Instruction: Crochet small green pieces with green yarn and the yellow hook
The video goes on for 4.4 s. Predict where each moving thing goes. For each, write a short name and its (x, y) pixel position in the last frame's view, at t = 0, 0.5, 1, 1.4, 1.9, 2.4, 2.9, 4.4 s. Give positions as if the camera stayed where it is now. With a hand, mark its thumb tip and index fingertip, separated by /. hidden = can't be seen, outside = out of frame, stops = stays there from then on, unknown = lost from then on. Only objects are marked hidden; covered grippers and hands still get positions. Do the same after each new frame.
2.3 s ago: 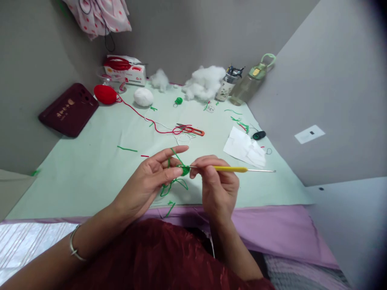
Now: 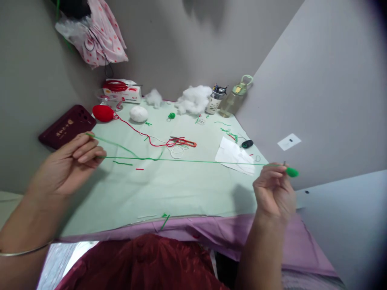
yellow crochet hook: (285, 164) (271, 164) (251, 164) (253, 168) (246, 173) (234, 174) (226, 180) (202, 214)
green crochet piece in progress: (292, 172) (267, 171) (235, 169) (237, 173) (231, 187) (210, 184) (191, 186) (177, 184)
long green yarn strand: (172, 160) (171, 163) (169, 166) (170, 166) (173, 165) (144, 160) (141, 161) (149, 162)
short green yarn scrap: (165, 220) (165, 220) (165, 220) (161, 177) (148, 35) hidden hidden hidden

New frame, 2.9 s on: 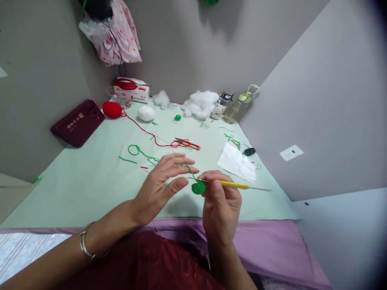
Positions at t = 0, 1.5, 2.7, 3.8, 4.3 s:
yellow crochet hook: (233, 184) (207, 216) (225, 179) (217, 184) (227, 185)
green crochet piece in progress: (199, 188) (183, 185) (182, 181) stops
left hand: (192, 179)/(199, 175) (187, 181)/(187, 164) stops
right hand: (213, 178)/(206, 179) (190, 191)/(182, 185) (208, 177)/(199, 177) (201, 178)/(193, 177) (205, 181)/(196, 178)

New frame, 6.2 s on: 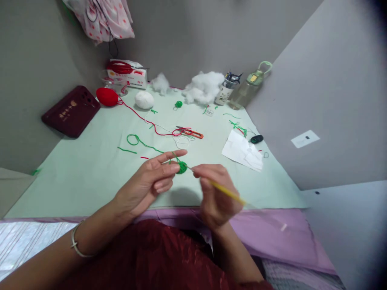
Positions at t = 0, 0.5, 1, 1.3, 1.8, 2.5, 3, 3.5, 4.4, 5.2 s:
yellow crochet hook: (226, 191) (211, 197) (229, 177) (219, 195) (227, 180) (232, 182) (210, 206) (225, 181) (233, 173) (230, 165)
green crochet piece in progress: (181, 168) (184, 174) (182, 166) (185, 170) (187, 172) (188, 173) (181, 171) (185, 170) (181, 170) (186, 172)
left hand: (184, 167)/(188, 155) (187, 166)/(192, 154) (186, 166)/(187, 156) (190, 168)/(187, 146) (191, 172)/(186, 145) (192, 174)/(186, 145) (186, 177)/(179, 142) (192, 173)/(188, 147) (184, 171)/(187, 150) (189, 173)/(188, 149)
right hand: (199, 176)/(189, 172) (194, 175)/(186, 170) (206, 168)/(200, 166) (197, 175)/(190, 170) (204, 172)/(194, 170) (207, 172)/(198, 170) (190, 184)/(181, 175) (196, 173)/(188, 168) (208, 170)/(196, 168) (213, 164)/(203, 165)

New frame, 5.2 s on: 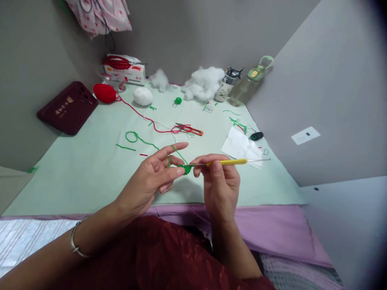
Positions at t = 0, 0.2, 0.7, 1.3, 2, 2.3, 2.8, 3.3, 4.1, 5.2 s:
yellow crochet hook: (231, 162) (238, 169) (206, 209) (218, 191) (233, 175) (195, 207) (222, 183) (231, 170) (196, 211) (221, 170)
long green yarn strand: (154, 146) (154, 145) (155, 146) (155, 147) (154, 147) (155, 146) (151, 149) (150, 151) stops
right hand: (213, 161)/(204, 161) (215, 167)/(203, 165) (192, 178)/(182, 172) (199, 172)/(192, 165) (208, 169)/(197, 166) (186, 179)/(178, 172) (194, 171)/(186, 165) (205, 163)/(197, 162) (190, 178)/(181, 174) (196, 166)/(188, 164)

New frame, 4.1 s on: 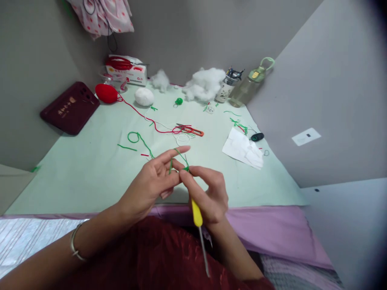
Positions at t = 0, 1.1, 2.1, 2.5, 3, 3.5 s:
yellow crochet hook: (197, 212) (221, 171) (225, 162) (233, 164) (238, 174) (220, 184)
green crochet piece in progress: (186, 170) (183, 169) (184, 168) (183, 169) (180, 164) (182, 168)
left hand: (190, 172)/(191, 149) (188, 169)/(185, 144) (188, 170)/(190, 151) (186, 169)/(188, 153) (182, 164)/(187, 149) (185, 163)/(190, 156)
right hand: (190, 179)/(181, 174) (197, 167)/(189, 165) (208, 159)/(199, 161) (214, 161)/(203, 163) (211, 167)/(200, 164) (198, 170)/(191, 164)

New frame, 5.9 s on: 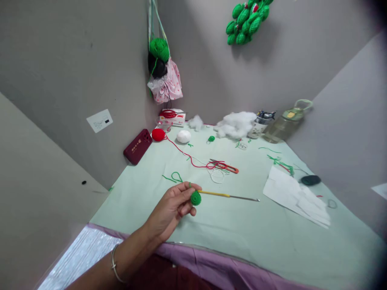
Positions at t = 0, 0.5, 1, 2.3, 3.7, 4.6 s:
yellow crochet hook: (220, 195) (233, 208) (246, 214) (266, 217) (253, 252) (272, 244)
green crochet piece in progress: (195, 197) (205, 206) (209, 204) (229, 214) (223, 216) (217, 208)
long green yarn strand: (177, 178) (183, 181) (180, 178) (190, 187) (188, 187) (187, 188)
left hand: (200, 188)/(200, 191) (210, 193)/(209, 198) (217, 190)/(218, 196) (233, 212)/(233, 190) (226, 204)/(228, 195) (222, 208)/(223, 194)

